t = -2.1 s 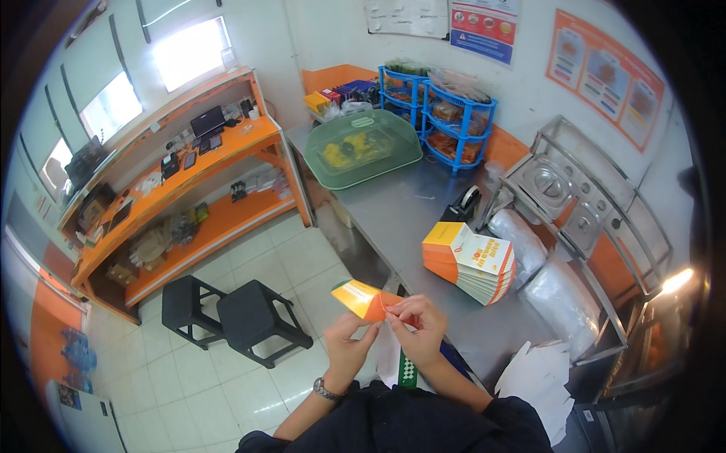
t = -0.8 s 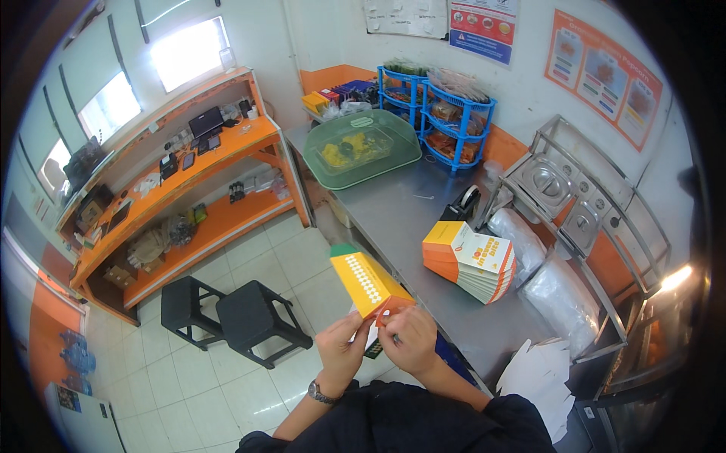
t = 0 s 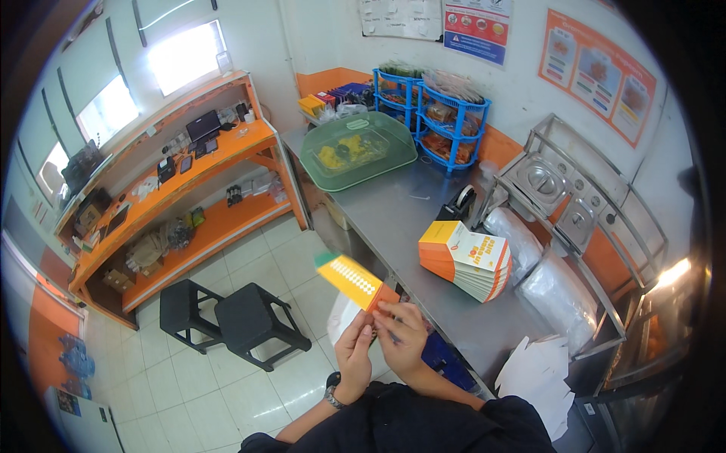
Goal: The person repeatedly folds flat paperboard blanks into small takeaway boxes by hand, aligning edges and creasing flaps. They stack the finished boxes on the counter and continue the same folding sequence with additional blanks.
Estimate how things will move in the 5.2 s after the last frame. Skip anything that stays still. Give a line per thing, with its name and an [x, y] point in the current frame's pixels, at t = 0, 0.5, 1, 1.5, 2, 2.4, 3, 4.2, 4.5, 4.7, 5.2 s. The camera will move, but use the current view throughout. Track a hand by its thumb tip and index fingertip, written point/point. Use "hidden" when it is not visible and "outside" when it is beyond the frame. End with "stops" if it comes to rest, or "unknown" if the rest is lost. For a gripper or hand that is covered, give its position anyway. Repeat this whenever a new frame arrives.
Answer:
orange, yellow and green takeaway box: [356, 297] [373, 307] [373, 327] [387, 295] [376, 299] [358, 274] [337, 317] [345, 302] [402, 330] [426, 319] [417, 268]
small metal stapler: [394, 333] hidden hidden hidden hidden [411, 315] [400, 319] [415, 316] hidden hidden hidden
left hand: [367, 326]/[366, 307] [326, 320]/[339, 313] [365, 325]/[360, 321] [370, 331]/[377, 325] [380, 344]/[377, 334] [385, 332]/[376, 331] [362, 318]/[359, 309] [370, 319]/[365, 306] [378, 369]/[396, 351] [384, 347]/[403, 329] [410, 270]/[415, 267]
right hand: [380, 320]/[378, 312] [404, 297]/[410, 276] [386, 330]/[388, 322] [391, 333]/[394, 333] [385, 334]/[383, 331] [396, 311]/[409, 306] [388, 317]/[389, 309] [399, 315]/[398, 291] [419, 304]/[415, 276] [435, 297]/[434, 278] [423, 271]/[424, 260]

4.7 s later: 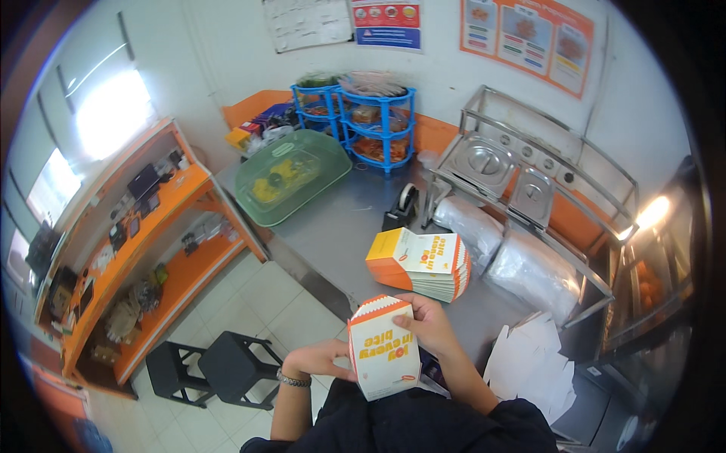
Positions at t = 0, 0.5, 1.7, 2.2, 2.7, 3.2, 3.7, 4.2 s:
orange, yellow and green takeaway box: [383, 349] [363, 307] [422, 252] [438, 270] [434, 265] [434, 252] stops
orange, yellow and green takeaway box: hidden hidden hidden hidden [519, 368] [585, 383] [551, 360] [506, 363]
stack of nested takeaway boxes: [420, 265] [420, 265] [421, 269] [436, 281] [433, 276] [439, 267] stops
left hand: [353, 379]/[369, 357] [360, 296]/[366, 291] [402, 278]/[405, 242] [423, 295]/[439, 261] [419, 284]/[419, 248] [430, 277]/[420, 245] [521, 374]/[523, 371] [490, 367]/[486, 367]
right hand: [391, 319]/[387, 298] [373, 295]/[372, 282] [457, 258]/[472, 256] [470, 291]/[489, 288] [480, 361]/[495, 370] [571, 411]/[577, 402] [513, 390]/[543, 374] [512, 391]/[520, 386]

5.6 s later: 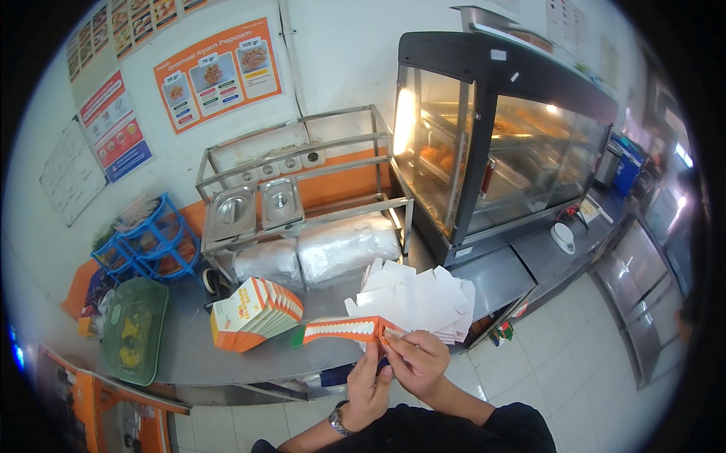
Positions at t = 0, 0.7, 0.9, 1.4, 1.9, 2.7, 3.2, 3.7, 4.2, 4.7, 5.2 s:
orange, yellow and green takeaway box: [354, 333] [348, 309] [350, 314] [373, 353] [381, 364] [384, 370] [375, 368] [381, 378] [365, 367] [381, 373] [377, 338]
left hand: [388, 367]/[372, 335] [372, 361]/[358, 332] [341, 345]/[346, 336] [313, 338]/[328, 323] [373, 359]/[372, 353] [381, 372]/[395, 357] [351, 358]/[347, 346] [372, 366]/[377, 349] [379, 380]/[390, 376] [392, 383]/[385, 377] [407, 368]/[403, 362]
right hand: [385, 346]/[387, 333] [371, 362]/[366, 338] [374, 361]/[372, 337] [406, 340]/[407, 335] [393, 368]/[395, 364] [396, 372]/[399, 368] [398, 374]/[399, 360] [405, 374]/[407, 369] [404, 384]/[406, 382] [404, 364]/[410, 356] [399, 346]/[414, 334]

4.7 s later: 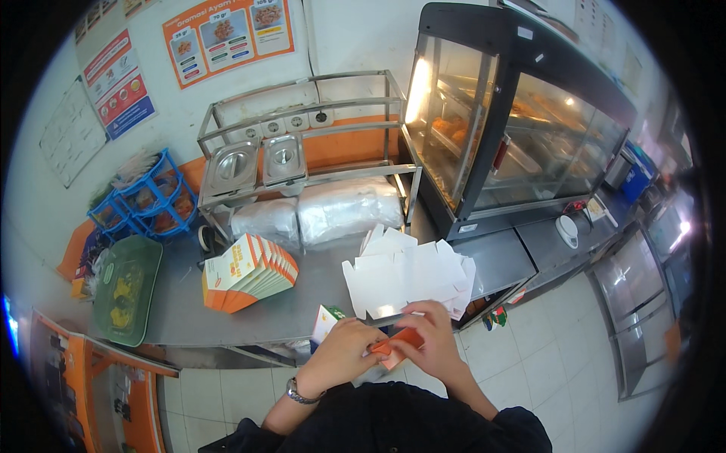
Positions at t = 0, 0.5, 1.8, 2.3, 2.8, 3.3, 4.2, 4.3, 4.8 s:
orange, yellow and green takeaway box: [374, 343] [373, 306] [377, 322] [380, 286] [382, 328] [382, 310] [372, 320] [373, 322] [370, 283]
left hand: [385, 355]/[378, 348] [402, 340]/[399, 333] [373, 320]/[372, 309] [335, 311]/[345, 300] [358, 320]/[356, 304] [360, 344]/[369, 334] [348, 355]/[363, 339] [350, 357]/[365, 343] [365, 349]/[353, 344]
right hand: [400, 336]/[407, 328] [396, 316]/[412, 305] [384, 317]/[388, 315] [408, 308]/[414, 283] [398, 330]/[396, 324] [383, 344]/[385, 343] [374, 352]/[379, 351] [375, 353]/[381, 353] [393, 332]/[406, 322]

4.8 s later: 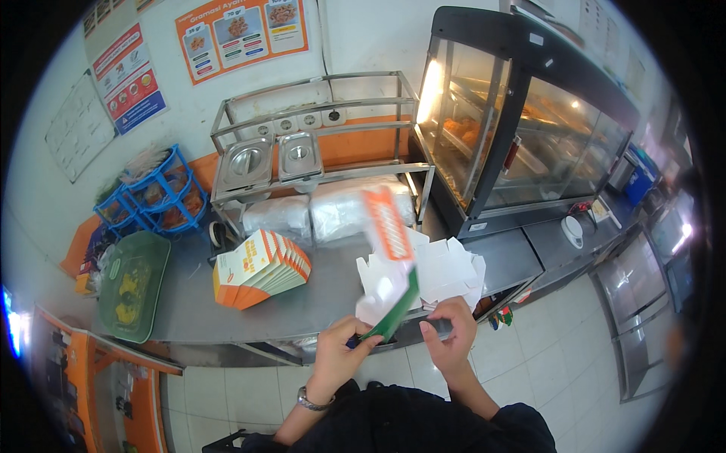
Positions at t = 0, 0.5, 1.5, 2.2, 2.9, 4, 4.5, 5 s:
orange, yellow and green takeaway box: [388, 277] [344, 333] [339, 312] [348, 285] [335, 267] [216, 255] [221, 263] [254, 273]
small metal stapler: [440, 327] [411, 334] [416, 328] hidden hidden hidden hidden hidden
left hand: [383, 343]/[371, 338] [382, 335]/[380, 321] [380, 324]/[375, 311] [379, 317]/[380, 307] [287, 295]/[285, 266] [203, 269]/[178, 247] [213, 289]/[200, 267] [233, 294]/[229, 284]
right hand: [412, 325]/[425, 315] [399, 325]/[401, 319] [398, 323]/[402, 320] [397, 319]/[393, 312] [360, 261]/[370, 237] [238, 256]/[265, 217] [238, 255]/[235, 238] [278, 254]/[275, 238]

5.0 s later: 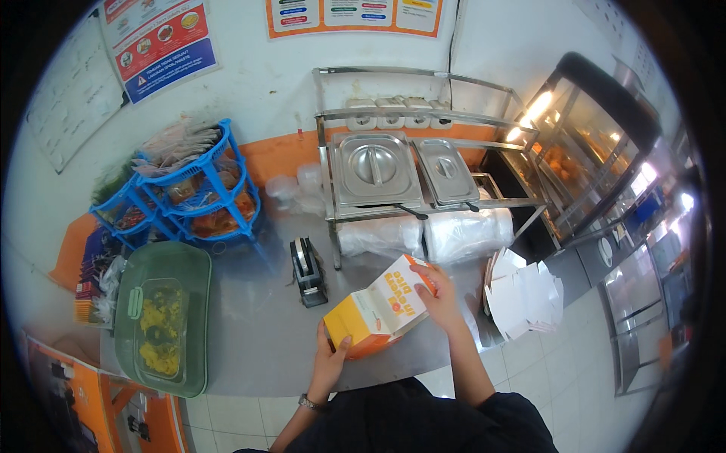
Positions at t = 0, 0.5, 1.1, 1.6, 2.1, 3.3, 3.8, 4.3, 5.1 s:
orange, yellow and green takeaway box: [377, 309] [396, 306] [390, 305] [388, 306] [388, 304] [382, 332] [388, 335] stops
stack of nested takeaway boxes: [381, 320] [397, 317] [392, 316] [390, 317] [390, 313] [383, 337] [388, 340] stops
left hand: [344, 335]/[323, 317] [382, 348]/[360, 309] [372, 348]/[364, 321] [363, 354]/[364, 334] [376, 344]/[368, 316] [396, 348]/[378, 322] [401, 318]/[403, 304] [386, 311]/[390, 309] [400, 317]/[396, 300]
right hand: [416, 288]/[412, 269] [429, 287]/[429, 272] [426, 286]/[427, 271] [423, 292]/[426, 272] [426, 292]/[430, 272] [404, 305]/[408, 295] [405, 316]/[408, 302] [419, 307]/[410, 297] [419, 328]/[422, 313]

